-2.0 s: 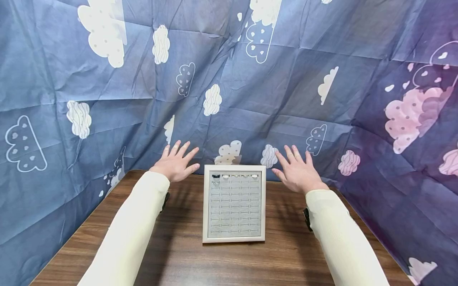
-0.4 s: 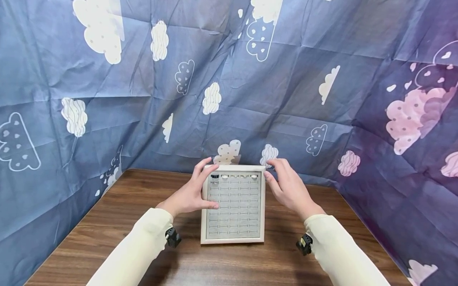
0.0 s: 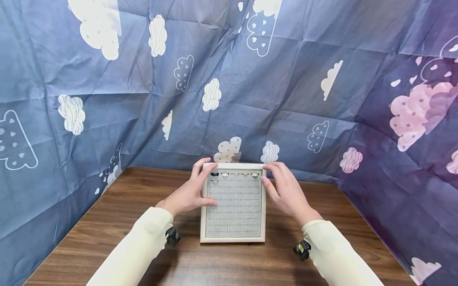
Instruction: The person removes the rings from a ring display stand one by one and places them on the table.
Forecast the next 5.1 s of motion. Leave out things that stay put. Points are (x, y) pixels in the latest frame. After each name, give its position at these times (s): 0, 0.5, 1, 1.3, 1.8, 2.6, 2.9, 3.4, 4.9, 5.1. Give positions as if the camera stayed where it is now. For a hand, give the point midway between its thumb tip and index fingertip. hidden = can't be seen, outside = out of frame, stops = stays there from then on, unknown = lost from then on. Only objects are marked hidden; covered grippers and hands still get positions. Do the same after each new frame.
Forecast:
gold ring with white stone: (255, 175) (255, 175) (254, 174) (254, 173) (254, 174) (255, 175) (256, 175) (260, 174) (288, 191) (289, 197)
right hand: (270, 173) (266, 174) (263, 174) (263, 173) (264, 173) (267, 175) (268, 175) (272, 174) (300, 191) (300, 197)

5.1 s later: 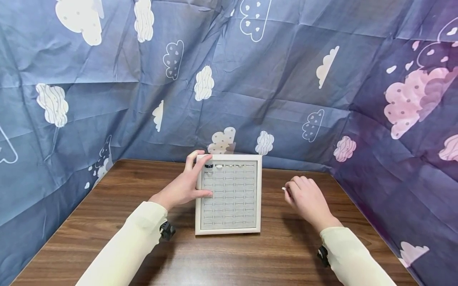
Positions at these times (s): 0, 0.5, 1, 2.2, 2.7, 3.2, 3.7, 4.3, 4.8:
gold ring with white stone: (284, 188) (280, 198) (278, 203) (275, 208) stops
right hand: (295, 188) (291, 199) (288, 203) (286, 208) (283, 198) (274, 180) (255, 171) (247, 168) (248, 167)

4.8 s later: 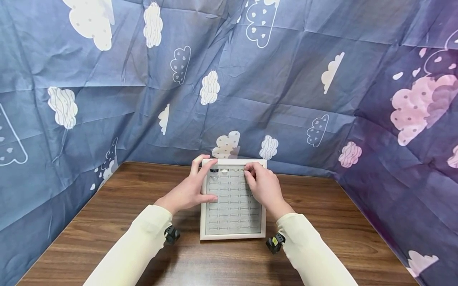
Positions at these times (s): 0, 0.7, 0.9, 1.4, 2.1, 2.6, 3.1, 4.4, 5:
thin ornate gold ring: (245, 170) (246, 170) (247, 171) (260, 173) (280, 178) (292, 187) (293, 197) (291, 211) (290, 211)
right hand: (253, 171) (255, 171) (256, 171) (269, 174) (290, 180) (302, 188) (303, 198) (300, 212) (298, 211)

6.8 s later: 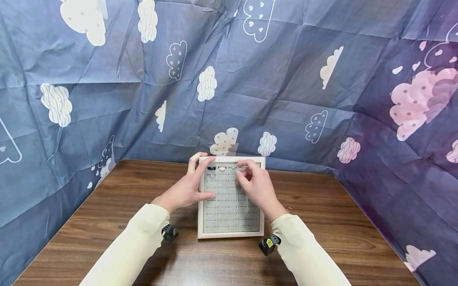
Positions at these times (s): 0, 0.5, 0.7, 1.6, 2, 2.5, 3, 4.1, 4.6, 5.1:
thin gold ring: (233, 168) (233, 168) (233, 168) (233, 168) (234, 168) (239, 171) (256, 175) (282, 199) (281, 216) (280, 218)
right hand: (244, 170) (241, 168) (241, 168) (243, 168) (244, 168) (248, 172) (265, 177) (291, 202) (289, 219) (288, 220)

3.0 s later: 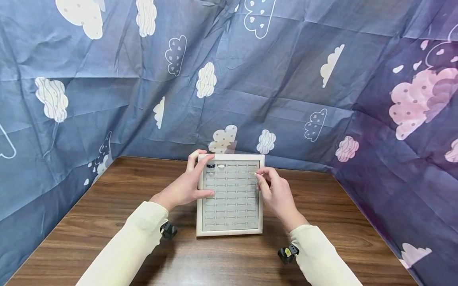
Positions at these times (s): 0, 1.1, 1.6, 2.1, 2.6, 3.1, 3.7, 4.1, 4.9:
thin gold ring: (255, 173) (281, 197) (280, 215) stops
right hand: (264, 175) (290, 200) (288, 217) (287, 219) (283, 202) (264, 178) (233, 169) stops

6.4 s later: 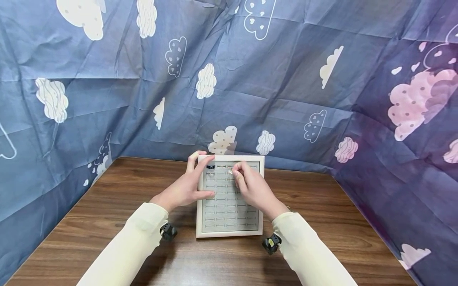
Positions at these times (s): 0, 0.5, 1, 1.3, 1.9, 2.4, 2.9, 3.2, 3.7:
gold ring with white stone: (230, 172) (248, 174) (266, 180) (280, 187) (289, 203) (287, 214) stops
right hand: (240, 173) (258, 175) (276, 181) (289, 188) (299, 204) (297, 214) (296, 216) (296, 217) (295, 206)

